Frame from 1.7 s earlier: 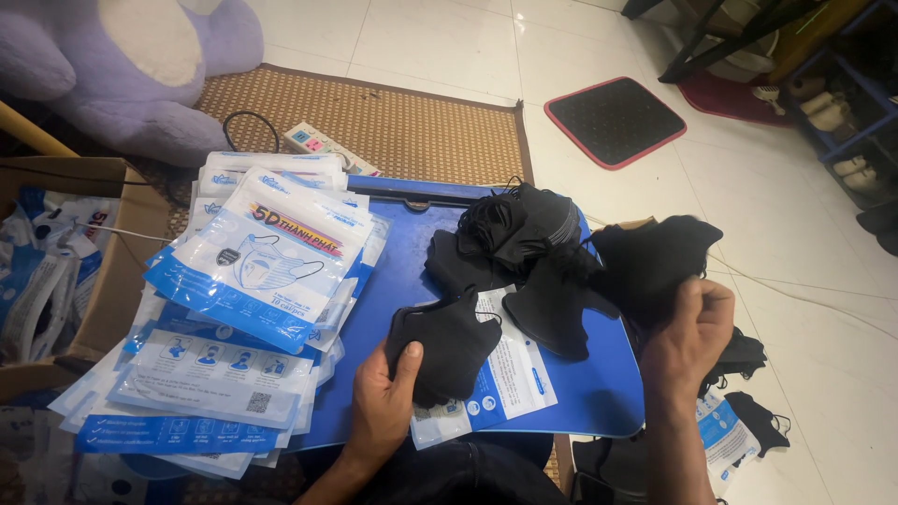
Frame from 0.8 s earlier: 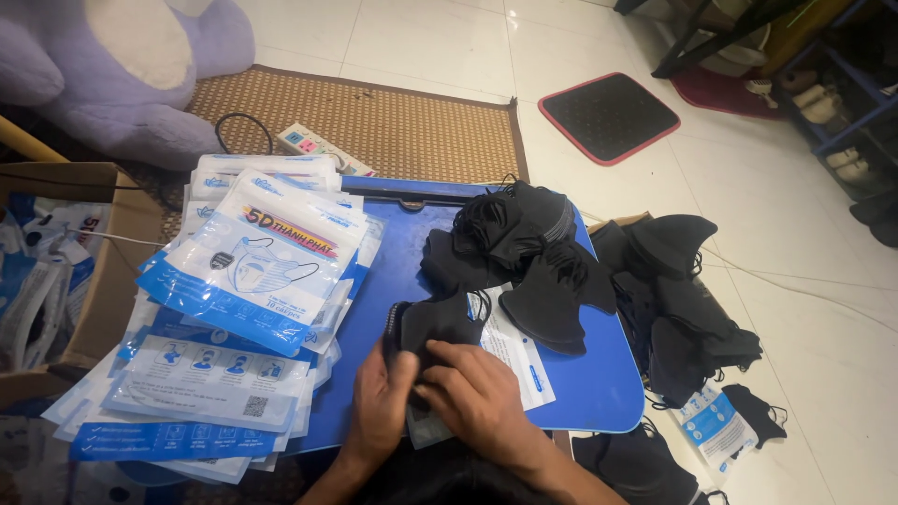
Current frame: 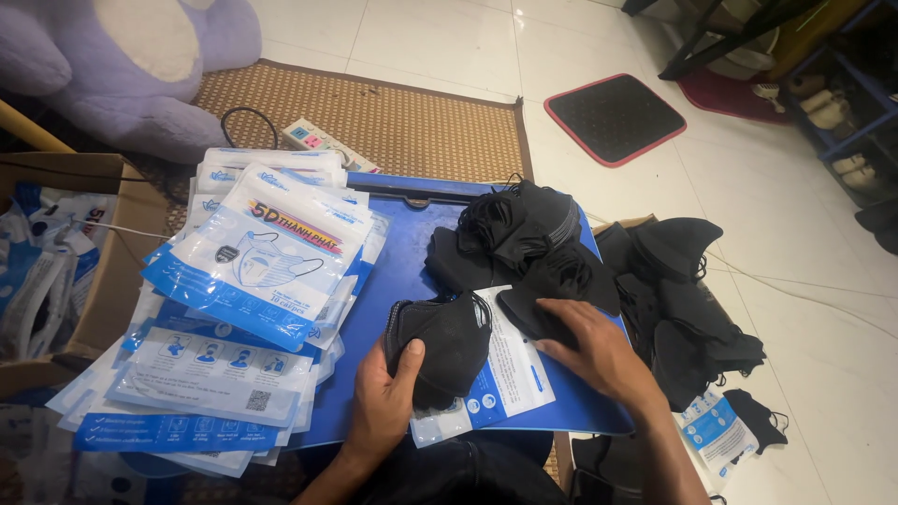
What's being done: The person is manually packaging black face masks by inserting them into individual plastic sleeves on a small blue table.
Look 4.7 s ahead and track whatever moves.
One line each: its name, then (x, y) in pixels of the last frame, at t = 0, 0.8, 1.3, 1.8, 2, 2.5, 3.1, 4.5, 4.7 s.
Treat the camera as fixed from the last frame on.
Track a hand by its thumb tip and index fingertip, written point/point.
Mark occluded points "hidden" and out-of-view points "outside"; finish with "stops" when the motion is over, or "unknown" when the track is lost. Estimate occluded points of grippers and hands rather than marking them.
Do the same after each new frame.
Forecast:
black face mask: (542, 304) (543, 302) (540, 300) (544, 297) (543, 301) (544, 293) (541, 301) (521, 299) (484, 319)
right hand: (541, 346)/(541, 304) (547, 345)/(545, 304) (555, 344)/(542, 308) (559, 328)/(546, 309) (534, 355)/(546, 305) (561, 319)/(557, 314) (539, 355)/(542, 307) (525, 341)/(515, 316) (479, 378)/(476, 322)

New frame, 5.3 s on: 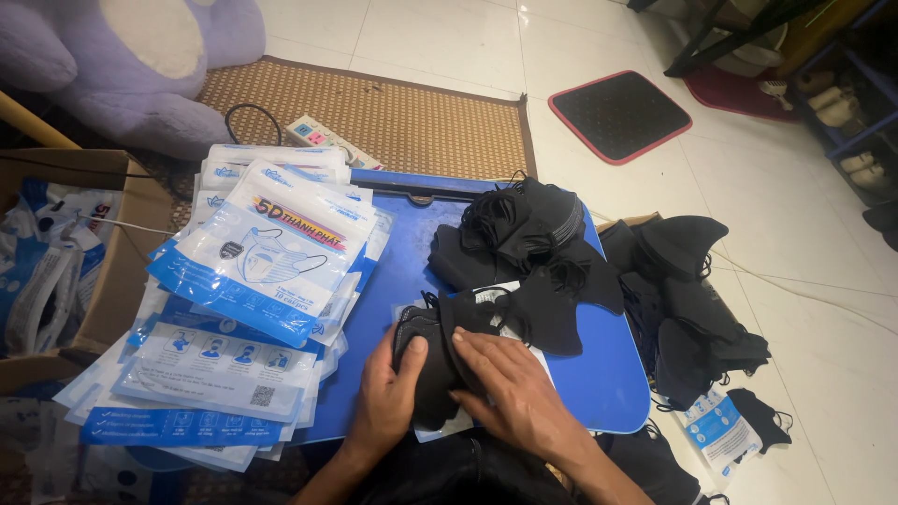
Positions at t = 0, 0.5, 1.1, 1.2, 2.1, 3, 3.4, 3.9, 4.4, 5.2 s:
stack of black face masks: (432, 362) (443, 343) (480, 345) (488, 350) (476, 349) (453, 334) (540, 307) (503, 323) (493, 300) (467, 326)
left hand: (419, 343)/(431, 334) (402, 342)/(417, 314) (441, 322)/(470, 304) (437, 317)/(485, 299) (443, 320)/(454, 293) (416, 302)/(436, 283) (415, 293)/(429, 260) (476, 333)/(477, 301) (478, 341)/(492, 290) (459, 334)/(461, 299)
right hand: (455, 400)/(455, 339) (456, 395)/(452, 348) (480, 397)/(466, 368) (490, 398)/(480, 376) (467, 410)/(485, 359) (471, 399)/(449, 355) (560, 323)/(554, 302) (544, 312)/(521, 299) (508, 355)/(515, 322) (495, 352)/(506, 284)

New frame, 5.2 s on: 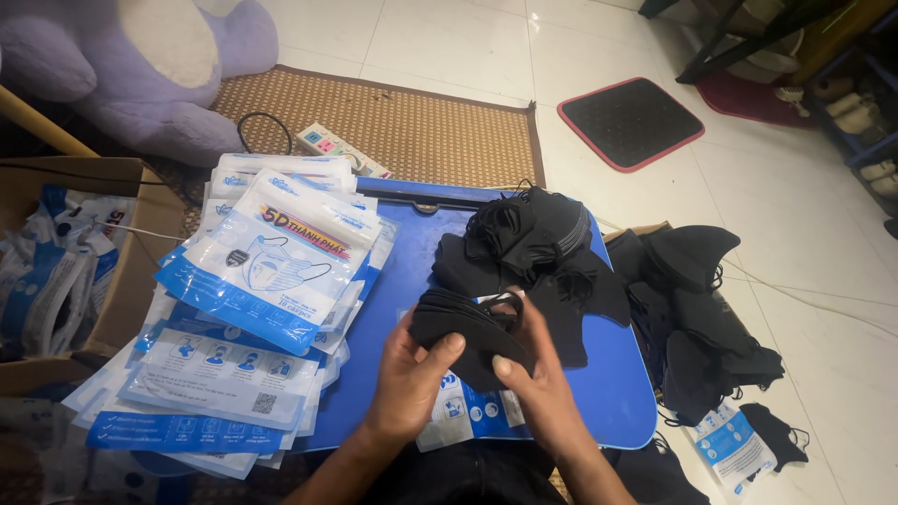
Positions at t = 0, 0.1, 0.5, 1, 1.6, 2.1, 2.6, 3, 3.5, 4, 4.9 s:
stack of black face masks: (469, 337) (468, 338) (523, 277) (386, 405) (188, 459) (502, 307) (616, 323) (609, 341) (564, 361) (534, 359) (526, 371)
blue and white plastic sleeve with instructions: (474, 400) (474, 400) (474, 400) (474, 400) (474, 400) (492, 369) (465, 326) (457, 324) (447, 292) (464, 270) (499, 285)
left hand: (460, 345)/(462, 309) (458, 342)/(459, 310) (429, 327)/(438, 294) (475, 425)/(477, 410) (488, 377)/(497, 361) (503, 389)/(507, 349) (428, 376)/(444, 360) (513, 407)/(508, 362) (443, 368)/(455, 351) (447, 311)/(452, 288) (494, 359)/(500, 325)
right hand: (496, 363)/(509, 294) (490, 373)/(482, 342) (544, 311)/(552, 261) (414, 372)/(386, 343) (246, 447)/(200, 402) (548, 334)/(542, 283) (666, 351)/(647, 334) (654, 359)/(629, 347) (609, 370)/(585, 362) (573, 363)/(551, 357) (518, 347)/(503, 362)

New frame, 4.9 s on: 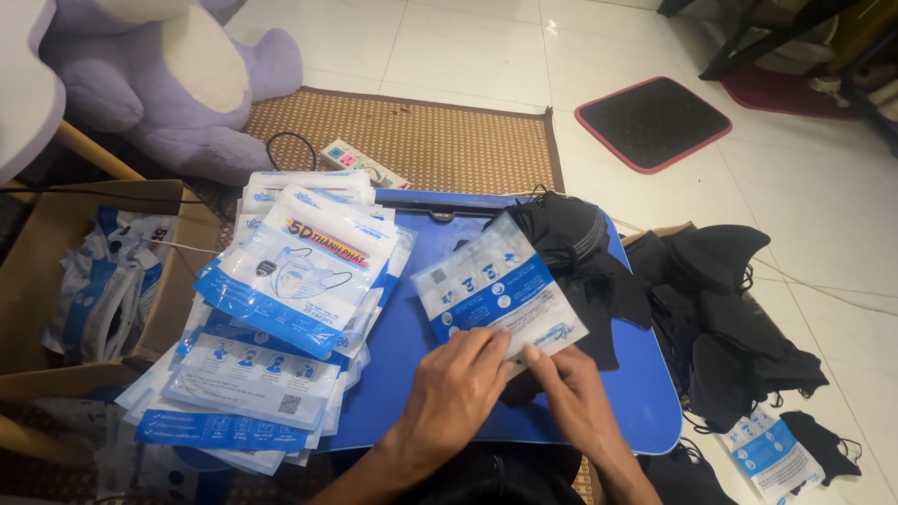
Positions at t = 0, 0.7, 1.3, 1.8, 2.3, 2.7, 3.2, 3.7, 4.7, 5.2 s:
stack of black face masks: (540, 379) (526, 366) (535, 350) (518, 376) (517, 371) (531, 333) (520, 327) (513, 340) (505, 347) hidden
blue and white plastic sleeve with instructions: (497, 295) (462, 287) (454, 294) (466, 288) (457, 300) (446, 305) (447, 295) (440, 315) (469, 326) (485, 324)
left hand: (506, 367)/(511, 333) (447, 326)/(453, 305) (463, 328)/(459, 313) (472, 335)/(477, 307) (468, 347)/(472, 318) (471, 358)/(483, 301) (463, 348)/(463, 314) (470, 336)/(467, 310) (494, 359)/(507, 333) (493, 359)/(502, 332)
right hand: (531, 354)/(517, 370) (537, 356)/(541, 382) (552, 350)/(549, 349) (537, 360)/(521, 351) (541, 361)/(530, 345) (558, 320)/(550, 305) (557, 322)/(548, 302) (538, 340)/(534, 318) (530, 349)/(539, 311) (543, 349)/(559, 296)

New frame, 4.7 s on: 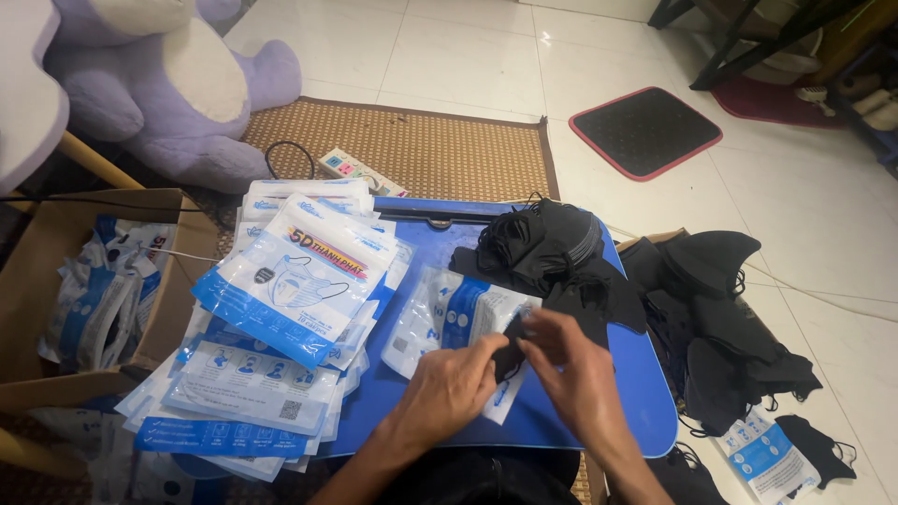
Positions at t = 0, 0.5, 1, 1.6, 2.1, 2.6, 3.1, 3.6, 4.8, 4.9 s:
blue and white plastic sleeve with instructions: (460, 330) (478, 327) (480, 348) (320, 336) (117, 477) stops
plastic sleeve with 5D logo: (296, 279) (296, 279) (296, 279) (296, 279) (296, 279) (290, 288) (291, 286) (305, 278) (398, 227) (394, 247)
bunch of blue and white plastic sleeves: hidden hidden hidden hidden hidden hidden hidden (331, 254) (392, 162) (378, 185)
left hand: (488, 363)/(500, 337) (486, 363)/(494, 336) (516, 416)/(526, 366) (480, 409)/(491, 389) (515, 432)/(519, 420) (517, 428)/(517, 418) stops
right hand: (523, 353)/(532, 315) (536, 353)/(551, 299) (528, 347)/(519, 352) (411, 335)/(399, 324) (340, 368)/(317, 345) (296, 320)/(293, 267) (343, 276)/(337, 260) (334, 345)/(313, 295) (462, 230)/(450, 207) (453, 242)/(444, 227)

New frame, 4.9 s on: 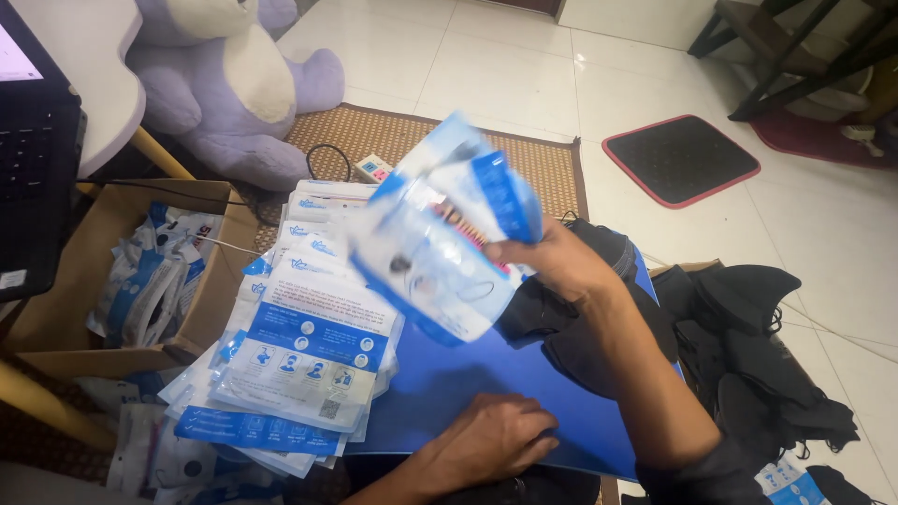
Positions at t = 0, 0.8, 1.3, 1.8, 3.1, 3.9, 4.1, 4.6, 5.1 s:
plastic sleeve with 5D logo: (438, 255) (415, 303) (421, 312) (479, 222) (409, 343) stops
bunch of blue and white plastic sleeves: (456, 196) (407, 287) (408, 269) stops
bundle of black masks with ear loops: (582, 257) (582, 257) (582, 257) (582, 257) (560, 260) (538, 273) (537, 272) (536, 278) (537, 257)
right hand: (494, 254)/(484, 239) (428, 290)/(438, 254) (440, 308)/(450, 253) (496, 285)/(494, 292) (586, 252)/(603, 232) (525, 274)/(546, 227) (525, 278)/(542, 228) (523, 284)/(525, 234) (537, 255)/(543, 210)

